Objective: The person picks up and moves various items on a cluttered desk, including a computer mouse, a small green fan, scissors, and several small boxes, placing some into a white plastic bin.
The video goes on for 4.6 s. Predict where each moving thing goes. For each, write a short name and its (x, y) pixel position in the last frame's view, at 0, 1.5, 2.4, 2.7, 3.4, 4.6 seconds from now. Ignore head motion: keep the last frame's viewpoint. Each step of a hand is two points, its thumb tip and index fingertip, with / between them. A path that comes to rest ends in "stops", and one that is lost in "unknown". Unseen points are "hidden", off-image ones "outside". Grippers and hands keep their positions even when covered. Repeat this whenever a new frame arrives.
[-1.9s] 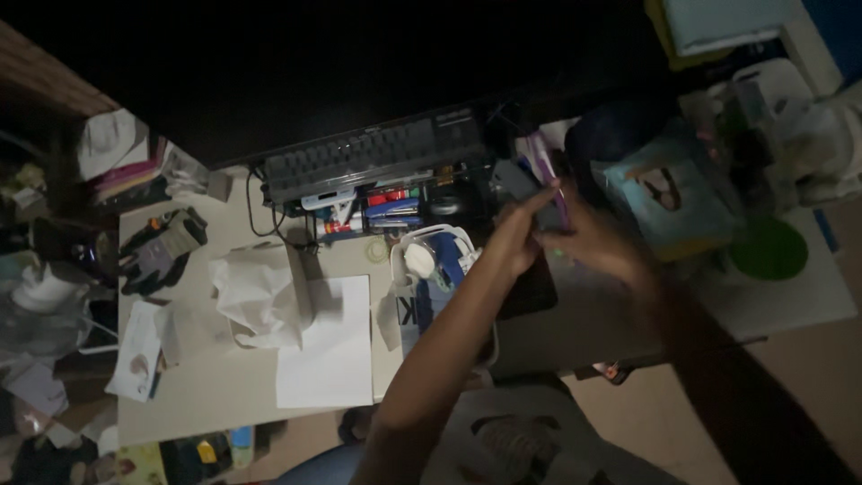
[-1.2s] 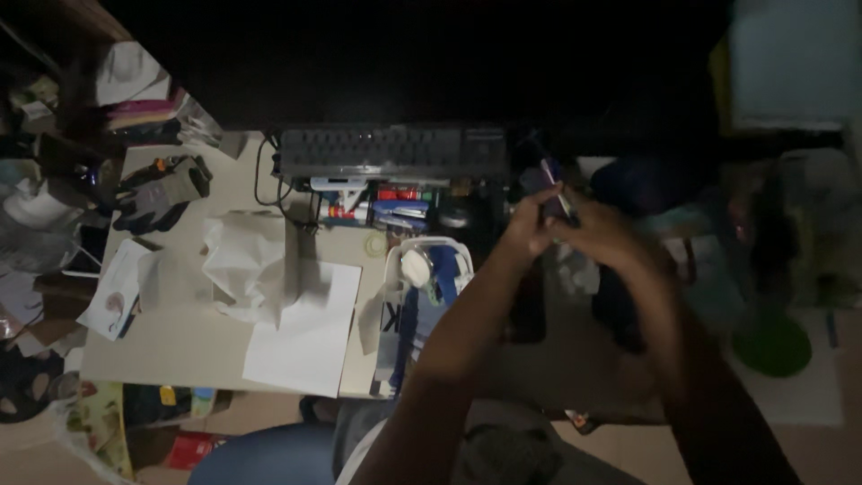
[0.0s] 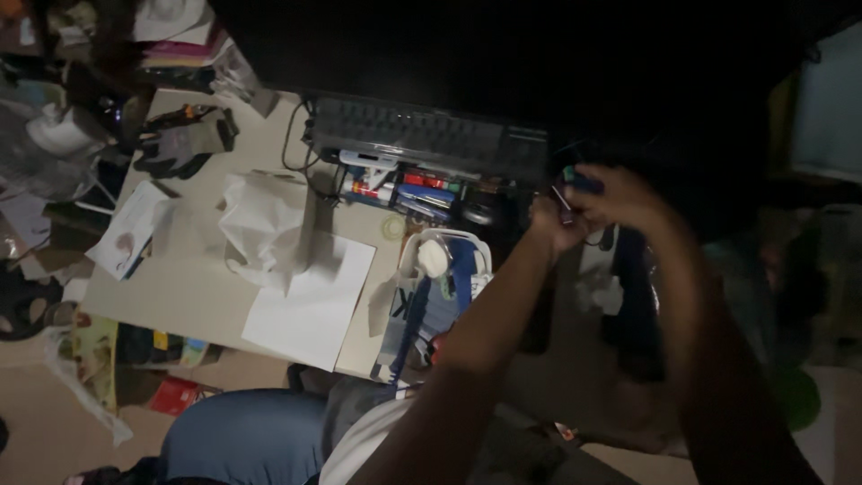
small dark item: hidden hidden (497, 203) (425, 213) (347, 298) (313, 150)
left hand: (551, 193)/(587, 185) (596, 208)/(564, 213) (513, 207)/(495, 215) (446, 213)/(439, 217) (361, 294)/(353, 298) (321, 173)/(307, 148)
right hand: (571, 190)/(580, 174) (579, 226)/(587, 221) (564, 215)/(573, 183) (565, 221)/(579, 182) (562, 216)/(576, 191) (556, 245)/(580, 204)

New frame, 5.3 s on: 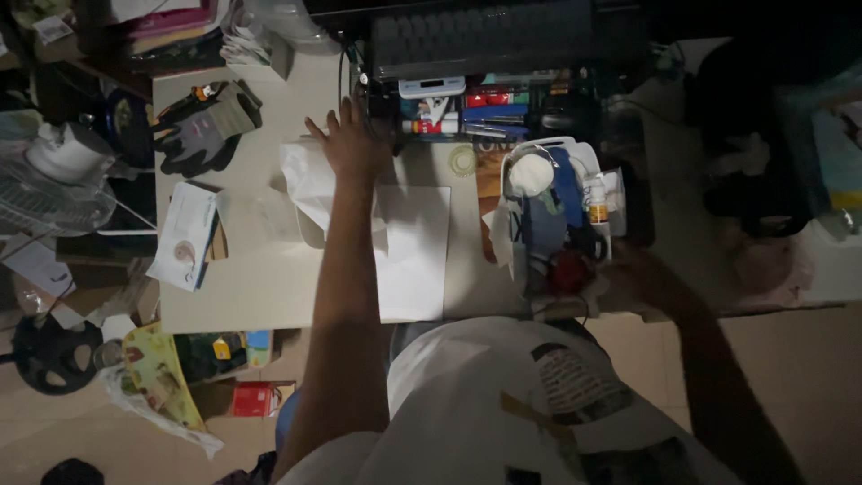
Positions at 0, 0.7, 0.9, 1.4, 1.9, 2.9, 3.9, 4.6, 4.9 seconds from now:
flattened white dk carton: (513, 229) (501, 235) (468, 220) (445, 215) (456, 221) (623, 174) (621, 164) (557, 206) (499, 201)
folded paper receipts: (500, 232) (456, 223) (443, 220) (408, 213) (414, 218) (506, 205) (515, 194) (396, 181) (231, 131)
round white pad in clear bag: (531, 174) (581, 141) (625, 158) (569, 247) (571, 244) stops
blue comb: (528, 249) (528, 249) (528, 249) (528, 249) (536, 255) (544, 281) stops
left hand: (396, 134)/(353, 92) (507, 248)/(488, 212) (478, 234)/(442, 204) (438, 227)/(428, 219) (451, 240)/(424, 210) (497, 221)/(494, 204) (509, 211)/(507, 215) (385, 178)/(369, 170) (236, 134)/(223, 123)
right hand: (610, 272)/(606, 252) (585, 152)/(597, 140) (641, 158)/(654, 136) (547, 219)/(539, 201) (550, 241)/(534, 228) (618, 174)/(614, 153) (630, 158)/(626, 139) (555, 220)/(555, 195) (490, 212)/(502, 200)

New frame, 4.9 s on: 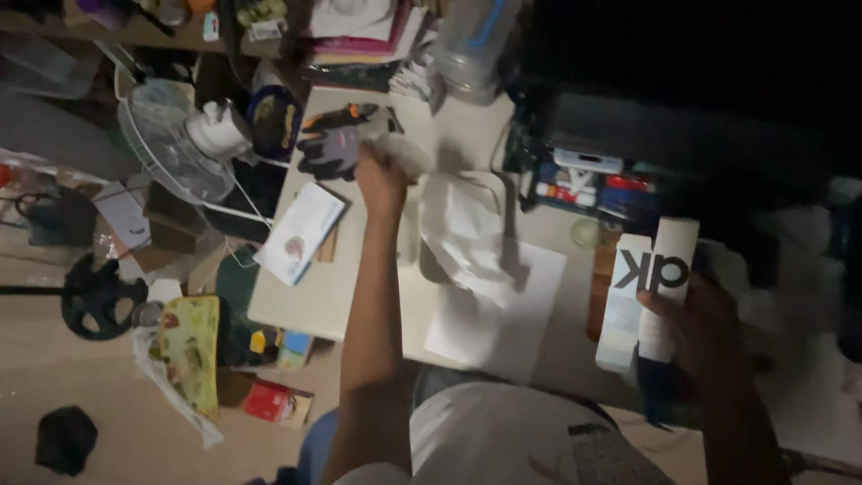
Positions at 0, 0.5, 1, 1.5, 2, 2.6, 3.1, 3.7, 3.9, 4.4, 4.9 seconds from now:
flattened white dk carton: (649, 286) (606, 279) (599, 271) (566, 244) (341, 310) (83, 283) hidden hidden hidden hidden hidden
folded paper receipts: (399, 152) (414, 84) (406, 89) (398, 95) (398, 95) (398, 95) hidden hidden hidden hidden hidden
blue comb: (656, 391) (656, 391) (656, 391) (656, 391) (656, 391) (656, 391) (656, 391) (656, 391) (656, 391) (666, 368) (669, 366)
small white square case: hidden hidden hidden hidden hidden hidden hidden hidden (678, 264) (702, 323) (697, 307)
white charger with cable: hidden hidden hidden hidden hidden hidden hidden hidden hidden (690, 259) (671, 255)
left hand: (393, 154)/(383, 142) (412, 92)/(388, 85) (420, 84)/(402, 80) (420, 98)/(399, 93) (335, 312)/(338, 306) (94, 299)/(87, 301) (324, 227)/(331, 230) (597, 323)/(597, 315) (627, 341)/(622, 327) (666, 341)/(663, 329) (655, 342)/(660, 323)
right hand: (643, 294)/(650, 284) (593, 291)/(610, 294) (587, 281)/(597, 270) (553, 245)/(568, 248) (425, 280)/(421, 273) (468, 291)/(461, 281) (551, 311)/(546, 299) (674, 281)/(672, 253) (677, 290)/(682, 256) (695, 319)/(704, 309) (695, 283)/(670, 261)

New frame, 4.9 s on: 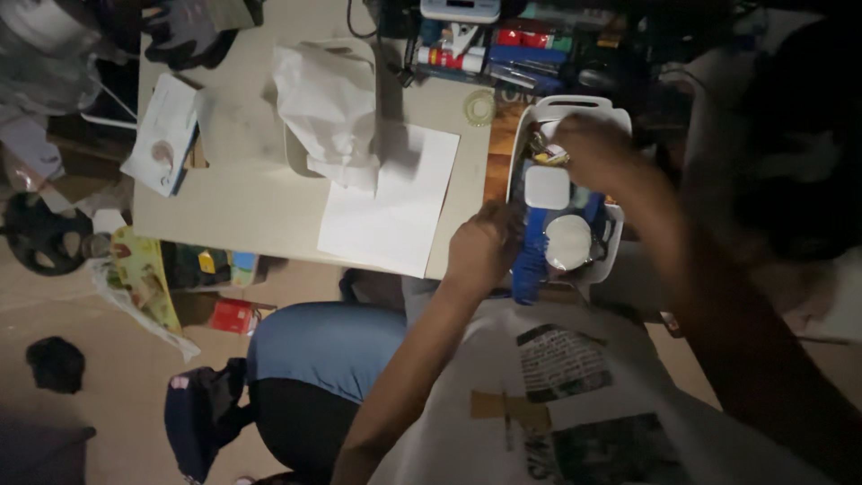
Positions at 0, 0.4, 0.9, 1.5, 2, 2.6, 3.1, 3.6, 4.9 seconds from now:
round white pad in clear bag: (567, 241) (567, 241) (567, 241) (567, 241) (567, 241) hidden hidden (560, 249) (621, 269)
blue comb: (531, 256) (529, 257) (531, 260) (527, 259) (527, 280) (523, 280) (520, 280) (524, 288) hidden
clear bag with pill bottle and blister packs: (624, 196) (624, 196) (624, 196) (624, 196) (626, 185) (605, 175) (605, 175) (605, 175) hidden
round dark blue pouch: hidden hidden hidden hidden hidden hidden (586, 215) (647, 205) outside
left hand: (514, 232)/(519, 211) (507, 226)/(518, 200) (510, 238)/(517, 229) (521, 250)/(516, 237) (543, 248)/(536, 236) (560, 220)/(560, 195) (540, 219)/(575, 195) (585, 263)/(592, 190) (776, 379)/(795, 369)
right hand: (574, 165)/(551, 142) (588, 148)/(579, 135) (621, 112)/(621, 102) (622, 143)/(625, 117) (616, 197)/(635, 155) (615, 208)/(622, 187) (612, 234)/(599, 219) (672, 178)/(675, 173) outside

